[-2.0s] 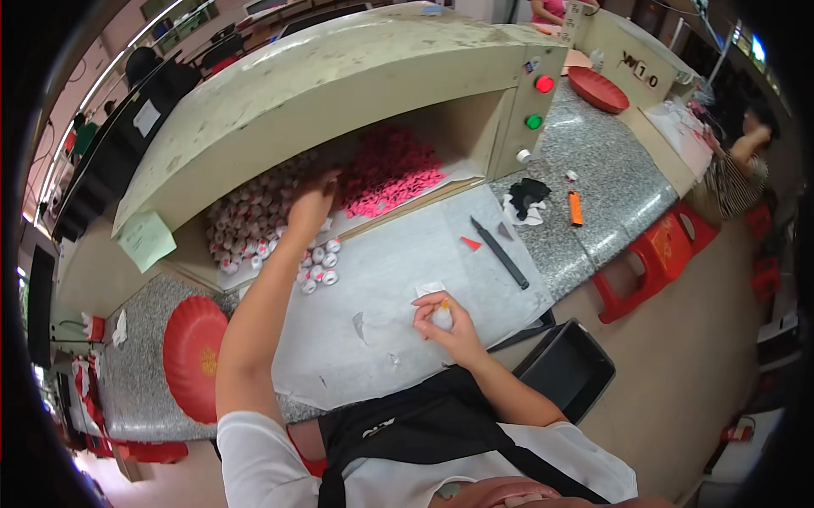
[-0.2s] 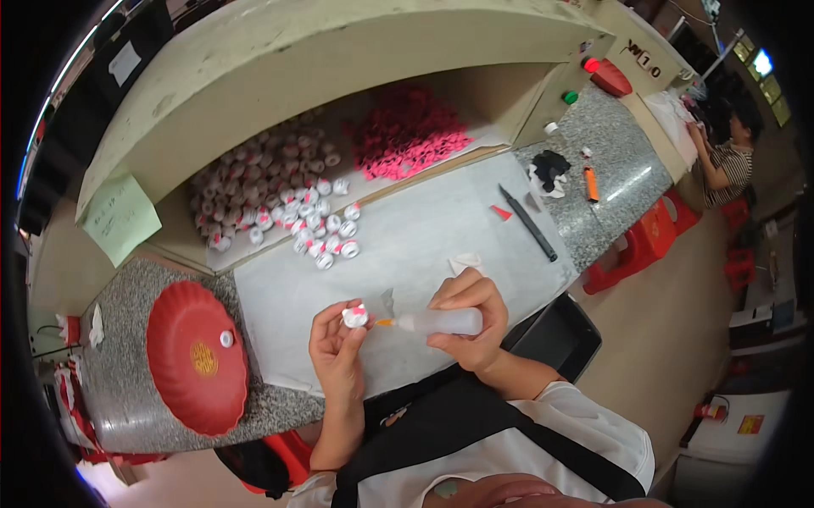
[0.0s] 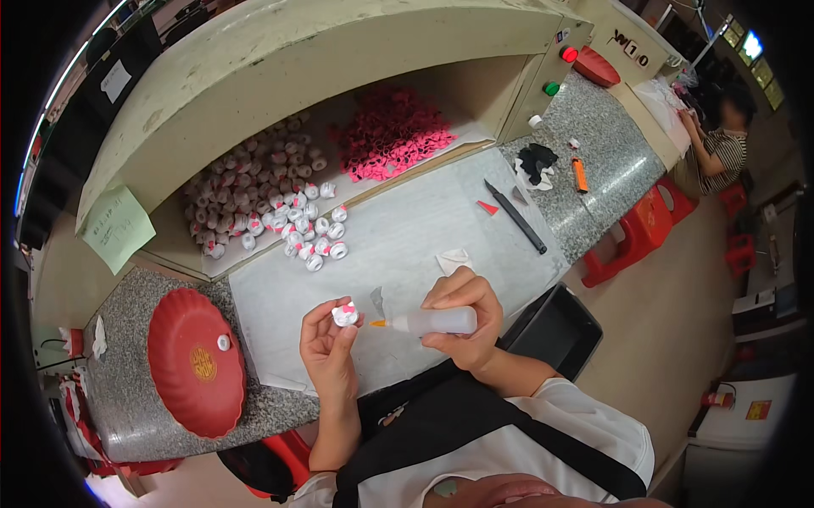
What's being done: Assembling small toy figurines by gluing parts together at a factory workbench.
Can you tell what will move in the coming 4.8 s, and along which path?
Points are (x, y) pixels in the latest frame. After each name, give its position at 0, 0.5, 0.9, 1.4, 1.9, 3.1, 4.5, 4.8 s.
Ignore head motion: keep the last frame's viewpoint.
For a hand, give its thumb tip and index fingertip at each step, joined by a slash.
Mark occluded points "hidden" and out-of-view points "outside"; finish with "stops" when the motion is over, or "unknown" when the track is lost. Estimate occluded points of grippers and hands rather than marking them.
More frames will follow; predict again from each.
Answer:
glue bottle with orange nozzle: (436, 321) (433, 317) (427, 320) (427, 325) (431, 322) (451, 261) (425, 275) (435, 277)
white figurine head with pink bow: (345, 315) (364, 299) (368, 301) (367, 303) (371, 302) (361, 301) (375, 298) (369, 299)
left hand: (352, 325)/(332, 301) (370, 315)/(352, 289) (374, 316)/(356, 290) (374, 317)/(358, 291) (376, 318)/(361, 290) (371, 317)/(351, 291) (380, 314)/(366, 287) (376, 314)/(361, 288)
right hand: (418, 342)/(443, 305) (418, 342)/(446, 300) (412, 346)/(437, 304) (411, 348)/(433, 310) (413, 343)/(437, 307) (437, 276)/(451, 247) (396, 293)/(399, 290) (408, 292)/(413, 289)

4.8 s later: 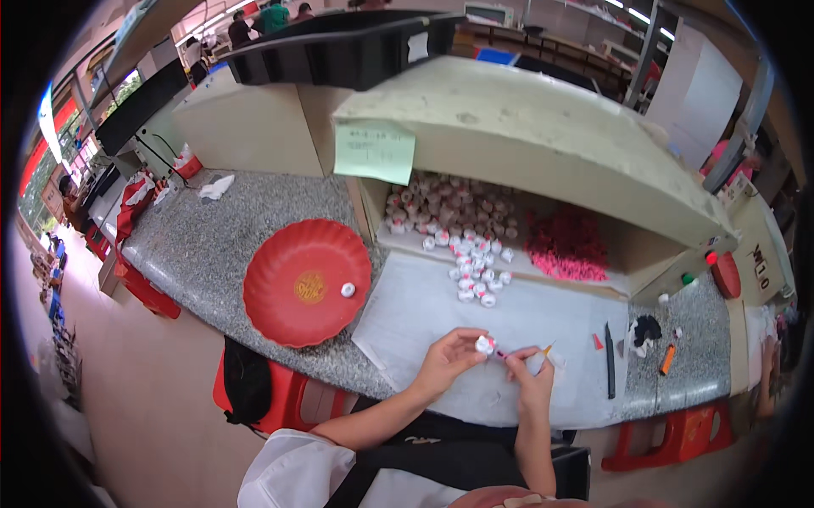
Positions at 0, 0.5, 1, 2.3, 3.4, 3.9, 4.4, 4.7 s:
glue bottle with orange nozzle: (535, 362) (533, 365) (529, 367) (522, 370) (522, 362) (518, 367) (568, 372) (545, 373)
white figurine head with pink bow: (485, 344) (487, 346) (491, 354) (495, 364) (493, 356) (485, 358) (477, 349) (482, 348)
tiny pink toy sunglasses: (501, 354) (494, 360) (491, 362) hidden (492, 361) (485, 364) (482, 354) (484, 353)
small white tissue: (558, 364) (558, 364) (558, 364) (558, 364) (558, 364) (558, 364) (552, 363) (518, 358)
left hand: (482, 357)/(485, 333) (483, 358)/(489, 335) (486, 366)/(492, 341) (485, 368)/(496, 353) (485, 365)/(493, 347) (477, 363)/(484, 348) (473, 353)/(478, 339) (477, 353)/(484, 339)
right hand: (510, 359)/(515, 359) (503, 364)/(510, 362) (500, 366)/(506, 362) (490, 375)/(500, 355) (496, 365)/(496, 349) (489, 368)/(490, 350) (554, 367)/(560, 357) (523, 358)/(528, 350)

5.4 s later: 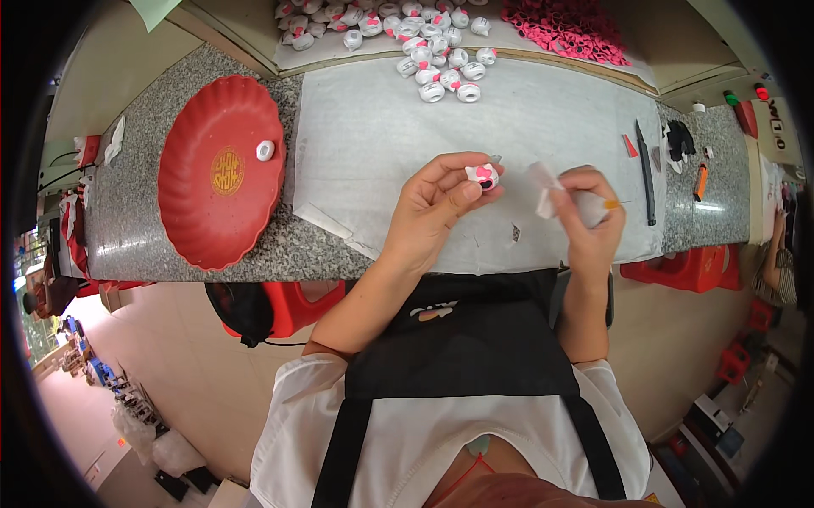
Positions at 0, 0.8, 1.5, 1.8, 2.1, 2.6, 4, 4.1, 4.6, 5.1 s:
glue bottle with orange nozzle: (590, 208) (583, 209) (591, 208) (651, 232) (642, 233) (646, 232) (574, 209) (576, 209) (582, 212) (607, 241)
white figurine head with pink bow: (481, 175) (461, 182) (222, 184) stops
small white tissue: (543, 190) (570, 176) stops
black cloth rag: (679, 140) (679, 140) (679, 140) (679, 140) (679, 140) (667, 118) (591, 145) (594, 143) (601, 140) (674, 78)
left hand: (482, 187)/(488, 160) (458, 195)/(458, 169) (514, 101)/(531, 70) (627, 139)/(638, 126) (669, 143)/(668, 131) (663, 104)/(657, 107) (583, 159)/(585, 159) (586, 158)/(588, 160) (602, 153)/(599, 155) (673, 82)/(673, 83)
right hand: (551, 197)/(557, 187) (557, 193)/(565, 186) (571, 196)/(589, 173) (642, 223)/(654, 215) (633, 224)/(645, 218) (637, 225)/(645, 220) (586, 181)/(570, 177) (590, 178)/(571, 177) (596, 179)/(577, 181) (624, 211)/(607, 214)

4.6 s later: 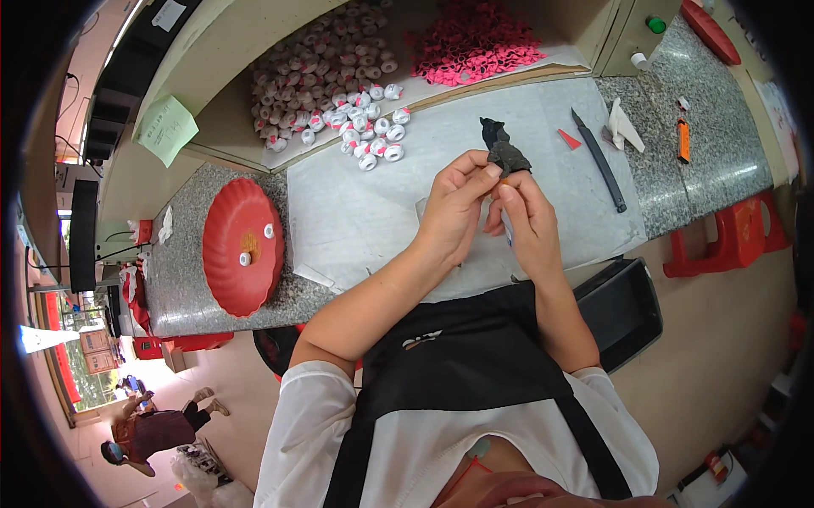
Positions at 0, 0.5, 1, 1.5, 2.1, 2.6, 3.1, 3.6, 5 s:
glue bottle with orange nozzle: (507, 224) (555, 244) (550, 239) (503, 239) (481, 271) (481, 280) (480, 281) (483, 279) hidden
black cloth rag: (504, 149) (550, 46) (550, 134) (550, 134) (550, 134) (550, 134) (550, 134) (550, 134) (503, 193)
black craft knife: (600, 160) (600, 160) (600, 160) (592, 136) (567, 222) (578, 221) (572, 231) (560, 247) (617, 171)
left hand: (494, 162)/(498, 165) (532, 53)/(536, 54) (519, 181)/(522, 158) (518, 236)/(527, 204) (492, 225)/(506, 240) (496, 230)/(508, 252) (500, 229)/(512, 250) (501, 231)/(510, 251) (492, 209)/(498, 213)
right hand: (508, 188)/(496, 197) (563, 208)/(550, 217) (563, 206)/(546, 212) (607, 157)/(609, 127) (574, 233)/(546, 204) (570, 247)/(539, 223) (572, 242)/(543, 218) (566, 249)/(538, 227) (511, 205)/(504, 192)

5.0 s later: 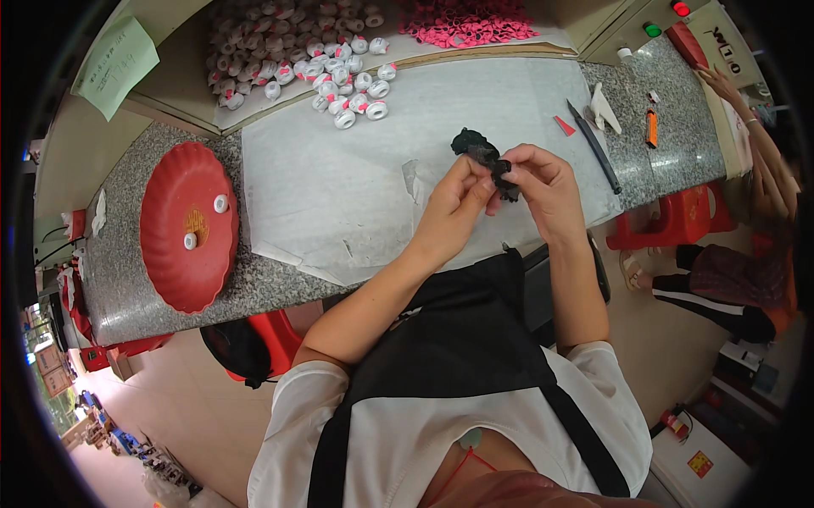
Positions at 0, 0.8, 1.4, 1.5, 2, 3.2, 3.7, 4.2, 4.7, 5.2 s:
glue bottle with orange nozzle: hidden (454, 159) (487, 140) (494, 143) (490, 148) (473, 197) (467, 211) (473, 193) (477, 211) (455, 227)
white figurine head with pink bow: (376, 110) (383, 113) (390, 116) (390, 142) (356, 183) (366, 185) (365, 189) (369, 179) (375, 177) (377, 183)
black cloth rag: (486, 161) (518, 85) stops
left hand: (491, 176)/(495, 180) (414, 135)/(419, 109) (379, 135)/(386, 117) (387, 157)/(387, 137) (356, 196)/(355, 168) (373, 202)/(367, 170) (369, 205)/(354, 170) (370, 196)/(355, 165) (378, 194)/(364, 162) (382, 200)/(368, 168)
right hand: (509, 173)/(501, 159) (448, 185)/(453, 148) (490, 152)/(488, 122) (496, 154)/(496, 121) (511, 156)/(502, 122) (461, 220)/(494, 178) (442, 231)/(487, 194) (445, 212)/(486, 179) (449, 236)/(497, 192) (427, 257)/(472, 208)

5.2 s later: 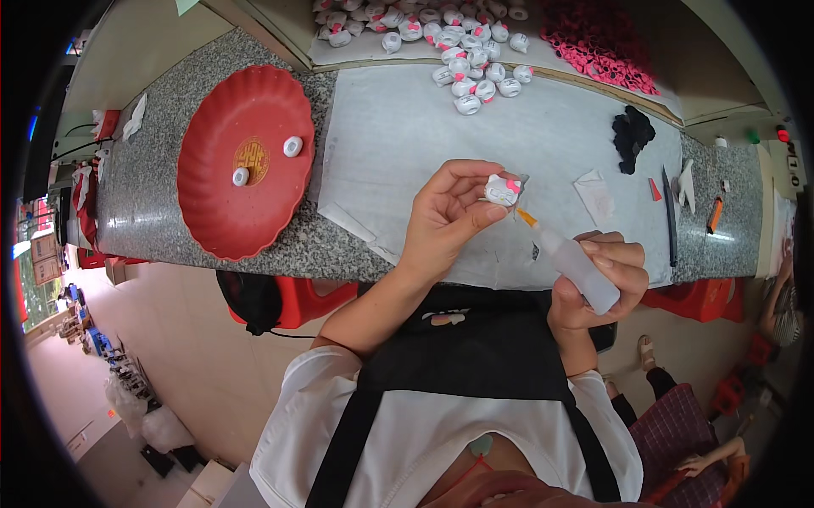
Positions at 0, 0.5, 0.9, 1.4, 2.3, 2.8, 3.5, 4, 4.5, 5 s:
glue bottle with orange nozzle: (579, 271) (577, 274) (583, 271) (580, 272) (630, 236) (575, 50) (643, 131) (608, 177) (564, 226) (566, 225)
white figurine head with pink bow: (502, 189) (503, 189) (506, 192) (508, 197) (496, 187) (498, 184) (493, 178) (509, 198) (511, 200) (521, 219)
tiny pink toy sunglasses: hidden hidden hidden hidden hidden hidden (590, 111) (513, 210) hidden hidden
left hand: (501, 208)/(494, 168) (502, 209)/(495, 169) (504, 213)/(498, 170) (510, 219)/(505, 176) (503, 212)/(500, 173) (498, 205)/(492, 168) (495, 199)/(488, 161) (503, 213)/(510, 184) (504, 217)/(509, 185) (507, 232)/(516, 207)
right hand: (542, 288)/(601, 260) (548, 290)/(599, 263) (558, 284)/(606, 263) (544, 284)/(602, 265) (615, 236)/(638, 220) (563, 57)/(578, 49) (599, 124)/(604, 121) unknown

